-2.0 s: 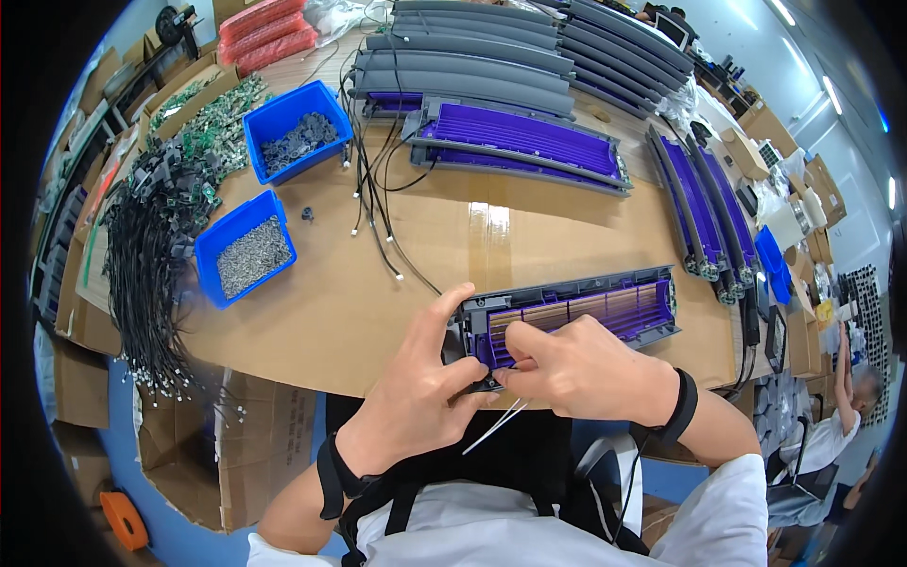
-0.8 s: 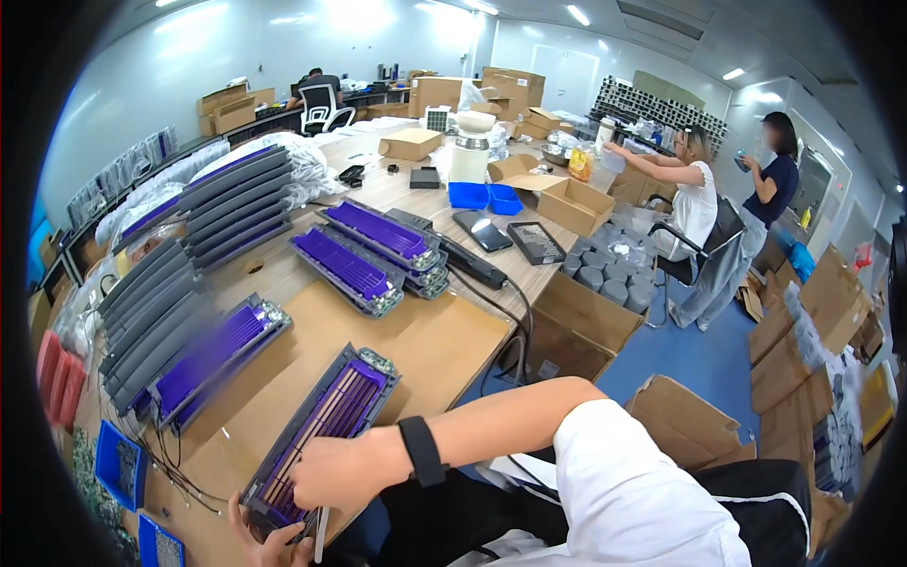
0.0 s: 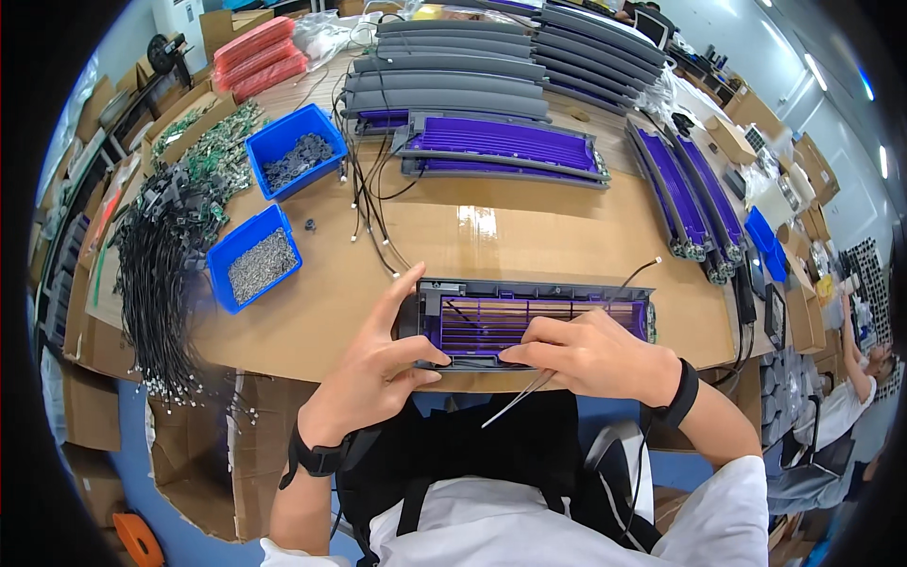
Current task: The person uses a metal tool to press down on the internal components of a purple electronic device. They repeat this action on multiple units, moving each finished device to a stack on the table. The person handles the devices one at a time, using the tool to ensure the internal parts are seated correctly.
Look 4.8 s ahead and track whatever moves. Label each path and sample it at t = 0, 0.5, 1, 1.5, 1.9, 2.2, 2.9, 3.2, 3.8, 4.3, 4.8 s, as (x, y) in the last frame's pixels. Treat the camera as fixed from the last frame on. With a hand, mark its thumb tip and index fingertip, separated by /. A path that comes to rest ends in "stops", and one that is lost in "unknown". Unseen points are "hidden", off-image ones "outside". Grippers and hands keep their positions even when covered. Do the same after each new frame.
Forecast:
grey housing with purple grille: (527, 325) (529, 321) (514, 300) (517, 301) (519, 301) (521, 300) (508, 288) (494, 296) (494, 296) (495, 294) (499, 291)
metal tweezers: (519, 398) (511, 404) (519, 371) (533, 366) (559, 371) (559, 369) (588, 384) (565, 397) (564, 412) (604, 362) (608, 328)
left hand: (426, 382)/(443, 365) (417, 374)/(436, 356) (464, 348)/(474, 334) (462, 348)/(477, 338) (460, 349)/(475, 336) (526, 360)/(545, 340) (493, 340)/(519, 327) (462, 336)/(491, 332) (516, 372)/(539, 369) (522, 368)/(535, 363) (573, 390)/(566, 375)
right hand: (542, 371)/(518, 355) (535, 367)/(506, 351) (548, 341)/(517, 332) (566, 343)/(533, 335) (588, 358)/(565, 343) (591, 351)/(569, 339) (617, 363)/(597, 350) (594, 382)/(570, 366) (589, 391)/(576, 379) (599, 366)/(592, 354) (604, 372)/(599, 379)

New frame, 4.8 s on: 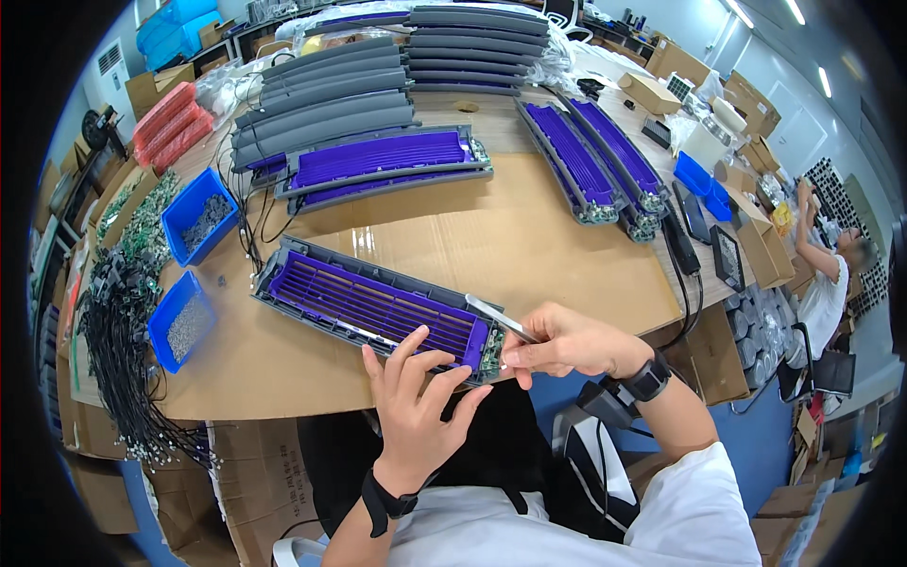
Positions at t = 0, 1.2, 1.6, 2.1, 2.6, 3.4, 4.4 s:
metal tweezers: (503, 319) (476, 355) (517, 339) hidden hidden (567, 353) (526, 333)
right hand: (508, 365)/(508, 372) (498, 353)/(477, 339) (536, 359)/(513, 331) (527, 383)/(492, 343) (526, 384)/(494, 343) (507, 365)/(501, 349) (481, 365)/(479, 357)

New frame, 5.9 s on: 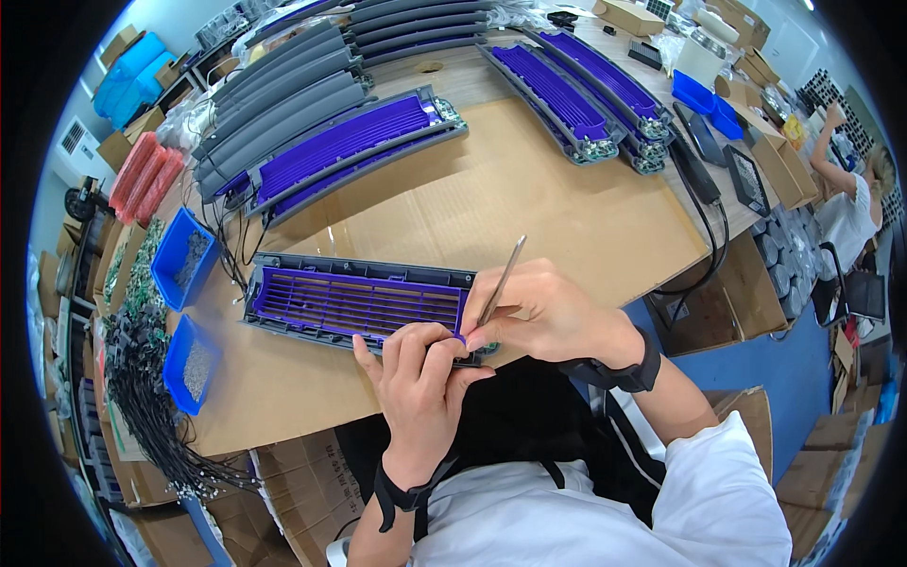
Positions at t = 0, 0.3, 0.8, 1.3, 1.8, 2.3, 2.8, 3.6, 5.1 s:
grey housing with purple grille: (370, 306) (368, 306) (369, 305) (366, 303) (363, 301) (366, 305) (549, 99) (563, 89) (563, 89)
metal tweezers: (500, 285) (508, 281) (475, 295) (502, 331) (438, 319) (422, 303) (642, 111) (797, 338) hidden
left hand: (490, 365)/(460, 353) (490, 366)/(461, 354) (485, 367)/(467, 354) (489, 363)/(465, 351) (494, 363)/(450, 345) (476, 384)/(414, 358) (394, 384)/(369, 373) (416, 374)/(405, 368) (445, 408)/(438, 388)
right hand: (474, 341)/(473, 332) (482, 337)/(479, 331) (471, 337)/(470, 332) (518, 330)/(517, 320) (477, 329)/(482, 321) (450, 311)/(471, 286) (628, 139)/(652, 146) (794, 361)/(789, 359) unknown

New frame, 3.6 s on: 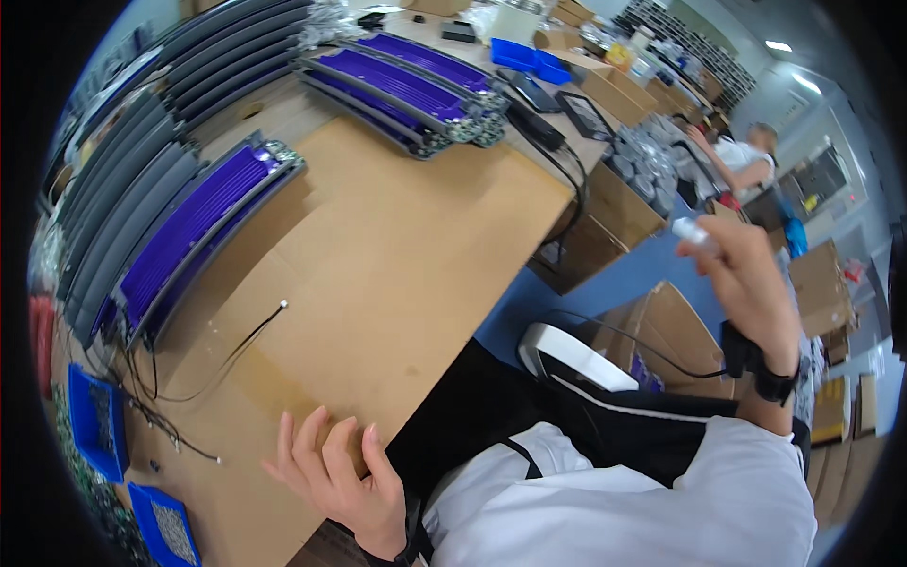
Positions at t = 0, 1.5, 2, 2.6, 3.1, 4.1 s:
grey housing with purple grille: (196, 227) (196, 227) (196, 227) (196, 227) (196, 227) (181, 238)
metal tweezers: (693, 234) hidden (580, 408) (580, 420) (518, 399) (229, 252)
left hand: (364, 429)/(351, 429) (408, 445)/(390, 430) (408, 446)/(391, 436) (398, 446)/(389, 439) (406, 445)/(395, 437) (418, 436)/(408, 432)

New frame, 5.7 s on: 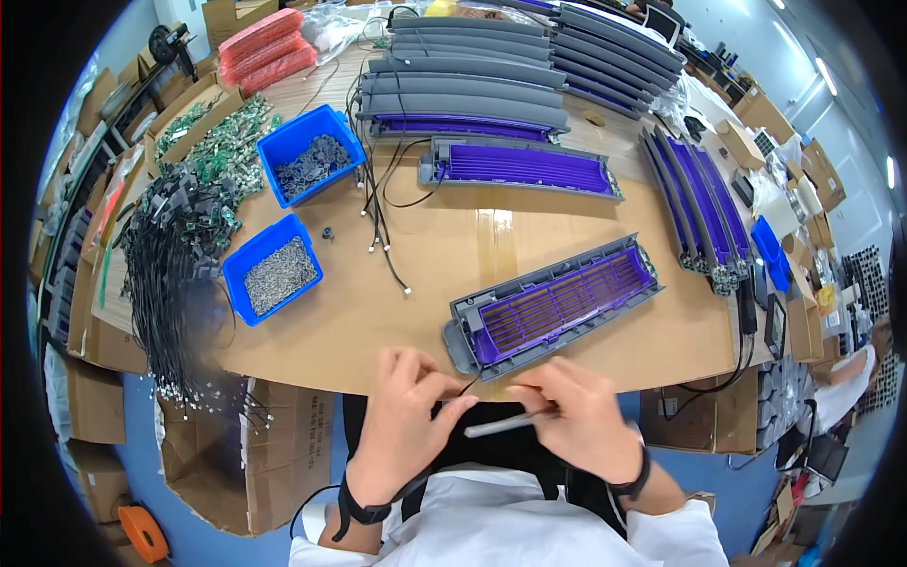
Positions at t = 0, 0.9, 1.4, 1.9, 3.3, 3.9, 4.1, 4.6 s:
grey housing with purple grille: (556, 302) (555, 305) (555, 306) (553, 307) (535, 314) (534, 299) (534, 301) (527, 298)
metal tweezers: (507, 422) (503, 359) (487, 353) (489, 398) (503, 377) (512, 352) (534, 361) (529, 351)
left hand: (461, 398)/(452, 382) (491, 383)/(486, 346) (484, 385)/(488, 355) (484, 385)/(481, 364) (428, 363)/(447, 347) (455, 351)/(484, 333) (458, 349)/(479, 332) (500, 351)/(514, 335)
right hand: (525, 387)/(527, 383) (525, 371)/(515, 364) (512, 361)/(512, 354) (527, 375)/(514, 367) (535, 353)/(533, 351) (543, 338)/(530, 331) (573, 341)/(550, 337) (569, 341)/(544, 333)

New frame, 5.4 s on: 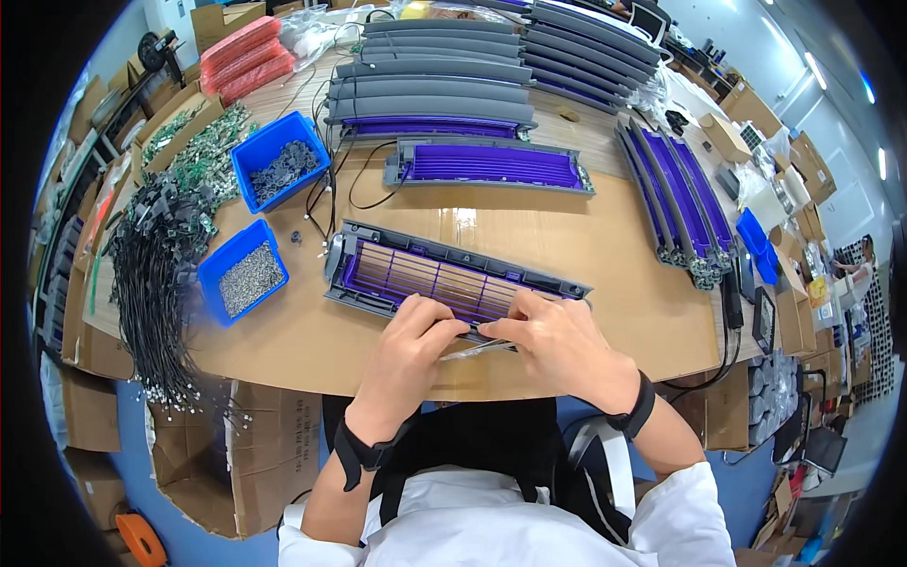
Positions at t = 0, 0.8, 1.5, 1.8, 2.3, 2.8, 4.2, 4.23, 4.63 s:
grey housing with purple grille: (456, 286) (446, 305) stops
metal tweezers: (475, 350) (521, 399) (531, 400) (530, 402) (584, 341) (570, 344) (546, 361) (545, 357) hidden
left hand: (447, 340)/(459, 328) (425, 342)/(432, 344) (496, 381)/(505, 373) (496, 378)/(501, 375) (531, 397)/(512, 371) (539, 394)/(526, 381) (540, 394)/(538, 376) stops
right hand: (517, 341)/(495, 330) (557, 375)/(538, 369) (562, 384)/(540, 373) (561, 386)/(540, 374) (572, 357)/(571, 353) (564, 378)/(562, 381) (566, 360)/(553, 351) (567, 360)/(554, 350) (590, 389)/(566, 349)

